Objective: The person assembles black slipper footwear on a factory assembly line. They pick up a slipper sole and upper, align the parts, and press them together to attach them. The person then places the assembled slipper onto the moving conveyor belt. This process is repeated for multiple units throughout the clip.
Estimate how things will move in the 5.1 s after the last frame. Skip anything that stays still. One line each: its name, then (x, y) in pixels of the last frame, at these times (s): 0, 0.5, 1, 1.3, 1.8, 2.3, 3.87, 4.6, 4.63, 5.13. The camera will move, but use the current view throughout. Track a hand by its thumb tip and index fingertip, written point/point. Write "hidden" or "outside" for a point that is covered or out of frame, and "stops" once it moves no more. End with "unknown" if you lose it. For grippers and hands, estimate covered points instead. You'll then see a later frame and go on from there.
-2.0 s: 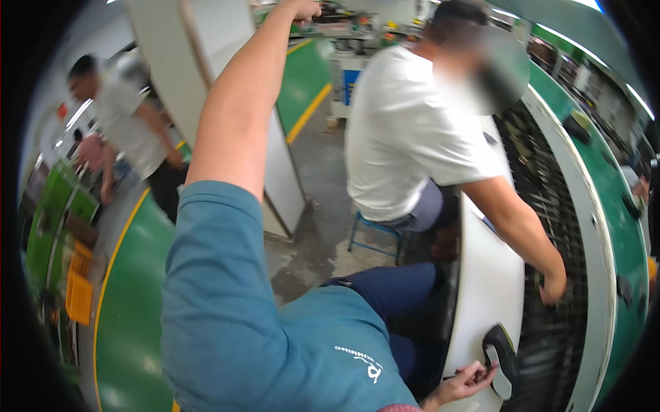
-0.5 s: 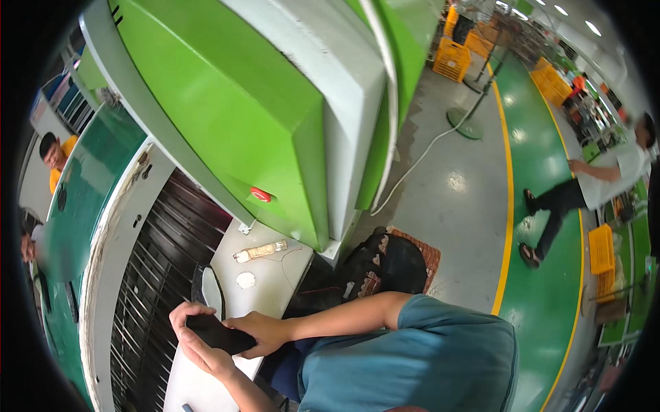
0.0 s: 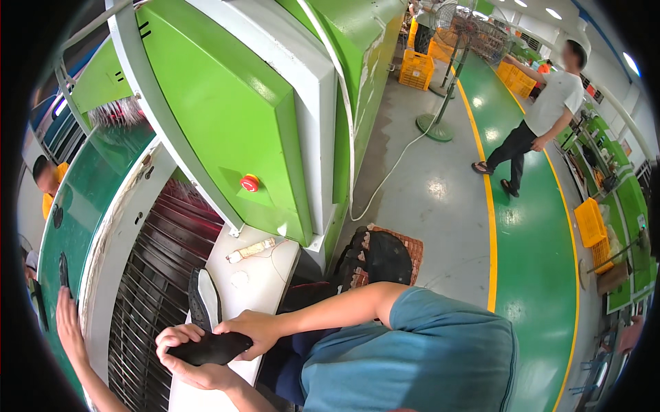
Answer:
black slipper sole: (209, 348) (212, 335) (225, 342) (228, 343) (216, 341) (188, 343) (189, 346) (192, 342) (193, 341) (212, 355)
left hand: (164, 359)/(178, 342) (175, 326)/(184, 308) (213, 319)/(211, 305) (213, 320)/(212, 304) (183, 314)/(189, 298) (161, 346)/(171, 318) (160, 324)/(168, 310) (194, 323)/(196, 308) (197, 324)/(198, 309) (173, 352)/(180, 329)
right hand: (241, 358)/(217, 331) (235, 353)/(215, 323) (236, 355)/(218, 329) (236, 356)/(218, 331) (237, 356)/(216, 327) (545, 201)/(520, 96) (312, 356)/(307, 345) (274, 352)/(260, 330) (273, 355)/(257, 326) (270, 371)/(242, 324)

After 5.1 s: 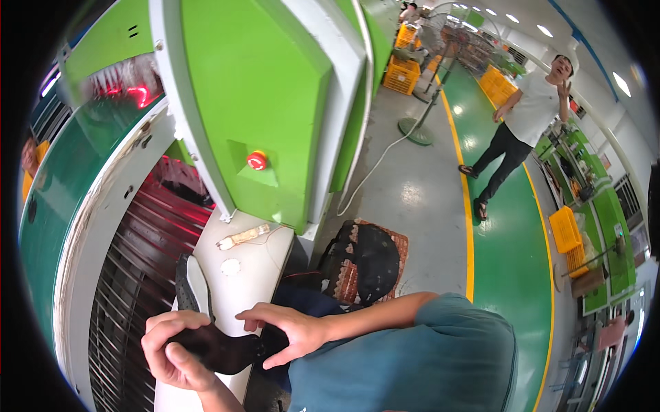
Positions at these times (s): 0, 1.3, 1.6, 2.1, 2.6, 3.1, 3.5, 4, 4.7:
black slipper sole: (218, 348) (243, 347) (257, 348) (257, 345) (232, 319) (243, 322) (250, 326) (258, 324) (278, 300)
black and olive slipper upper: (193, 288) (193, 288) (193, 288) (193, 288) (193, 288) (193, 288) (193, 288) (193, 288) (200, 306)
left hand: (174, 347)/(177, 321) (218, 329)/(208, 316) (227, 325)/(221, 313) (208, 318)/(207, 313) (222, 310)/(215, 298) (219, 302)/(205, 286) (225, 324)/(214, 304) (264, 314)/(238, 309) (210, 289)/(178, 278)
right hand: (269, 365)/(238, 315) (277, 361)/(253, 334) (282, 362)/(255, 334) (278, 362)/(251, 334) (257, 352)/(224, 310) (258, 345)/(220, 292) (279, 346)/(237, 303) (289, 347)/(247, 303) (285, 308)/(258, 299)

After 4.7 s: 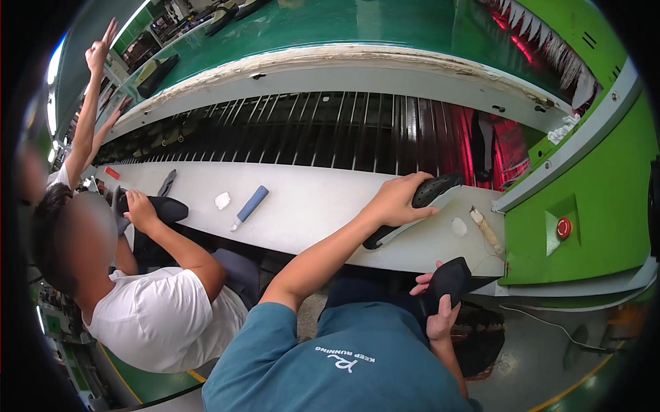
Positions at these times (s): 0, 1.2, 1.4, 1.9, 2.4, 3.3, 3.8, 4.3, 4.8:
black slipper sole: (448, 285) (443, 270) (430, 271) (460, 261) (425, 254) stops
black and olive slipper upper: (415, 207) (421, 227) (427, 222) (417, 238) (407, 234) (436, 225) (429, 221) (426, 210) (425, 204)
pointed tool with tape-wrapped handle: (488, 232) (488, 232) (488, 232) (488, 232) (488, 232) (583, 218) (513, 186) (485, 168) (478, 172)
left hand: (436, 214)/(430, 177) (435, 217)/(449, 199) (433, 220)/(448, 205) (424, 219)/(436, 201) (408, 213)/(423, 197) (447, 225)/(451, 196) (444, 220)/(444, 189) (436, 208)/(437, 183) (435, 200)/(437, 173)
right hand: (447, 296)/(438, 264) (450, 276)/(437, 264) (436, 277)/(432, 271) (466, 256)/(461, 253) (476, 226)/(488, 210) (615, 221)/(589, 197) (577, 176)/(525, 171) (552, 162)/(492, 154) (488, 177)/(467, 163)

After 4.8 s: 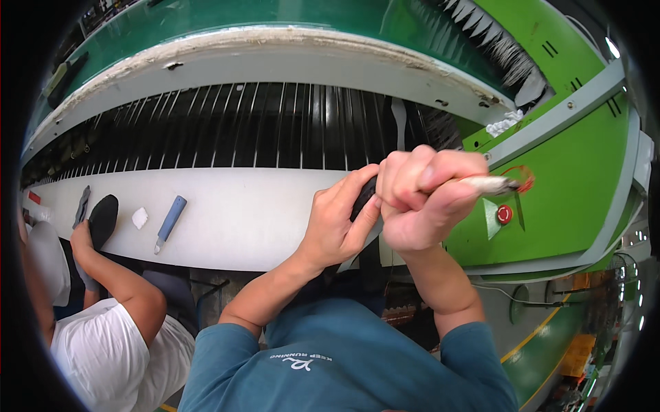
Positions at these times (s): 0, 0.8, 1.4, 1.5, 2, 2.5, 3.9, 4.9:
black slipper sole: (370, 260) (370, 260) (370, 260) (370, 260) (370, 260) (370, 260) (350, 276) (354, 281)
black and olive slipper upper: (366, 204) (352, 219) (355, 209) (359, 214) (340, 231) (348, 239) (350, 227) (346, 234)
pointed tool with tape-wrapped handle: (459, 187) (460, 176) (434, 125) (442, 130) (441, 180) hidden (437, 235) (437, 235)
left hand: (378, 200)/(380, 171) (365, 211)/(363, 185) (368, 205)/(369, 176) (371, 202)/(376, 176) (354, 208)/(364, 194) (365, 228)/(372, 214) (337, 253)/(359, 201) (355, 255)/(359, 211)
right hand: (466, 191)/(433, 170) (513, 154)/(461, 163) (464, 98)/(419, 126) (458, 103)/(421, 132) (440, 177)/(429, 183) (383, 219)/(398, 193) (366, 257)/(364, 263) (364, 261)/(361, 267)

